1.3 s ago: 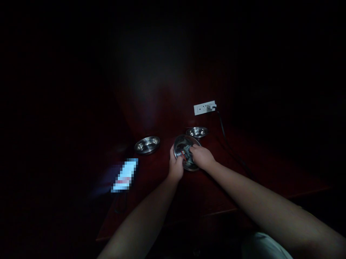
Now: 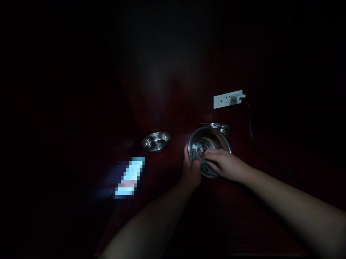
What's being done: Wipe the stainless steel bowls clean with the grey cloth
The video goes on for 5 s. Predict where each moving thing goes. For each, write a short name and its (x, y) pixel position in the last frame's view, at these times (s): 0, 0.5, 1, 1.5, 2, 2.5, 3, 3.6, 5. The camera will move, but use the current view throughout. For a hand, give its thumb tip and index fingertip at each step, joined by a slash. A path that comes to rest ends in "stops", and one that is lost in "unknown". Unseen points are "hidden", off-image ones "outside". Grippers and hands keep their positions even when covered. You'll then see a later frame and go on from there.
large stainless steel bowl: (209, 151) (210, 153) (213, 155) (213, 157) (213, 157) (213, 157) (213, 157) (213, 156) (211, 166)
grey cloth: (205, 165) (207, 158) (207, 169) (207, 170) (205, 168) (206, 169) (205, 169) (207, 169) (213, 168)
left hand: (200, 158)/(193, 143) (199, 158)/(195, 146) (200, 158)/(196, 145) (201, 158)/(198, 145) (200, 157)/(197, 145) (200, 156)/(197, 145) (200, 156)/(198, 146) (201, 157)/(198, 145) (200, 170)/(193, 153)
right hand: (208, 163)/(202, 163) (212, 157)/(208, 155) (212, 169)/(205, 167) (214, 169)/(206, 169) (213, 169)/(206, 170) (213, 170)/(205, 169) (213, 169)/(206, 170) (212, 169)/(204, 168) (221, 172)/(216, 166)

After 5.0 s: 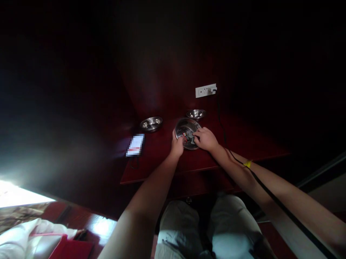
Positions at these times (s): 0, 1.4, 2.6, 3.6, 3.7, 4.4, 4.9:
large stainless steel bowl: (189, 134) (185, 132) (186, 128) (191, 130) (190, 130) (186, 127) (185, 127)
grey cloth: (191, 137) (177, 127) (185, 136) (189, 126) (189, 126) (188, 134) (184, 135)
left hand: (182, 136)/(178, 127) (178, 133)/(174, 129) (179, 129)/(178, 124) (185, 133)/(183, 125) (184, 133)/(183, 125) (180, 131)/(178, 124) (179, 129)/(177, 124)
right hand: (195, 138)/(193, 136) (182, 127)/(180, 128) (188, 137)/(187, 137) (192, 125)/(189, 123) (192, 126)/(190, 125) (190, 134)/(189, 134) (187, 136)/(184, 135)

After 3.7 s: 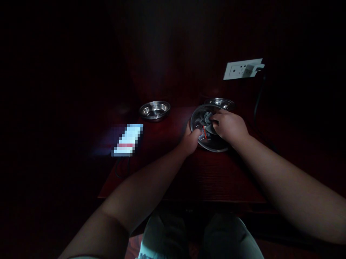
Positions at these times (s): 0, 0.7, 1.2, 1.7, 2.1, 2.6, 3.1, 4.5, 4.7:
large stainless steel bowl: (211, 129) (206, 124) (204, 123) (206, 125) stops
grey cloth: (208, 122) (205, 133) (199, 134) stops
left hand: (201, 132)/(200, 119) (195, 128)/(194, 116) (194, 125)/(191, 116) stops
right hand: (213, 122)/(209, 119) (207, 134)/(206, 133) (203, 137)/(200, 135) (202, 137)/(199, 137) stops

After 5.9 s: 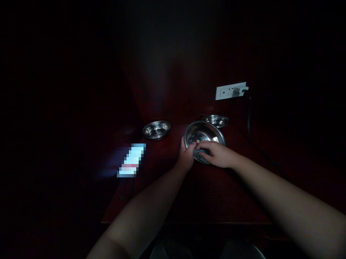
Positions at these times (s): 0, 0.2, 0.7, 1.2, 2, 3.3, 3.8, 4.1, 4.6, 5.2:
large stainless steel bowl: (204, 142) (204, 142) (204, 143) (205, 142) (208, 147) (206, 143) (212, 147) (210, 147) (206, 144) (206, 143)
grey cloth: (199, 154) (199, 154) (199, 154) (199, 154) (203, 147) (200, 152) (199, 143) (201, 138) (204, 142) (200, 151)
right hand: (200, 154)/(195, 153) (200, 154)/(195, 153) (200, 154)/(195, 153) (200, 154)/(194, 153) (206, 146)/(201, 145) (200, 154)/(191, 148) (203, 143)/(195, 142) (207, 138)/(200, 136) (210, 144)/(208, 144) (199, 152)/(194, 152)

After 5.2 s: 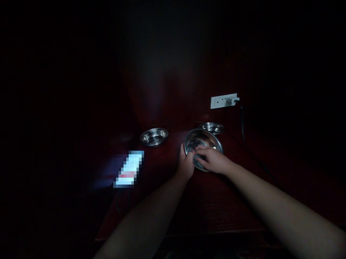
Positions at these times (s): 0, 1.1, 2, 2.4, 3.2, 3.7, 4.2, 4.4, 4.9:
right hand: (197, 159)/(192, 159) (200, 153)/(195, 148) stops

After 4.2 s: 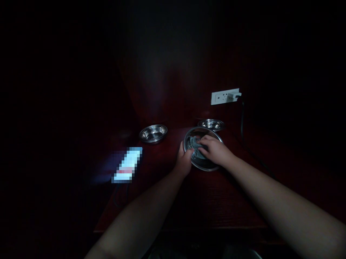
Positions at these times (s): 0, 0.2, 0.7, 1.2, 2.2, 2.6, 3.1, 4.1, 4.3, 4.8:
grey cloth: (196, 147) (196, 147) (197, 148) (196, 147) (196, 149) (195, 156) stops
right hand: (199, 148)/(195, 145) (199, 149)/(195, 145) (198, 149)/(195, 144) (199, 149)/(195, 145) (199, 151)/(194, 147) (199, 157)/(193, 156) (203, 159)/(199, 159) (197, 158)/(192, 158) (196, 157)/(189, 155) (198, 156)/(190, 155)

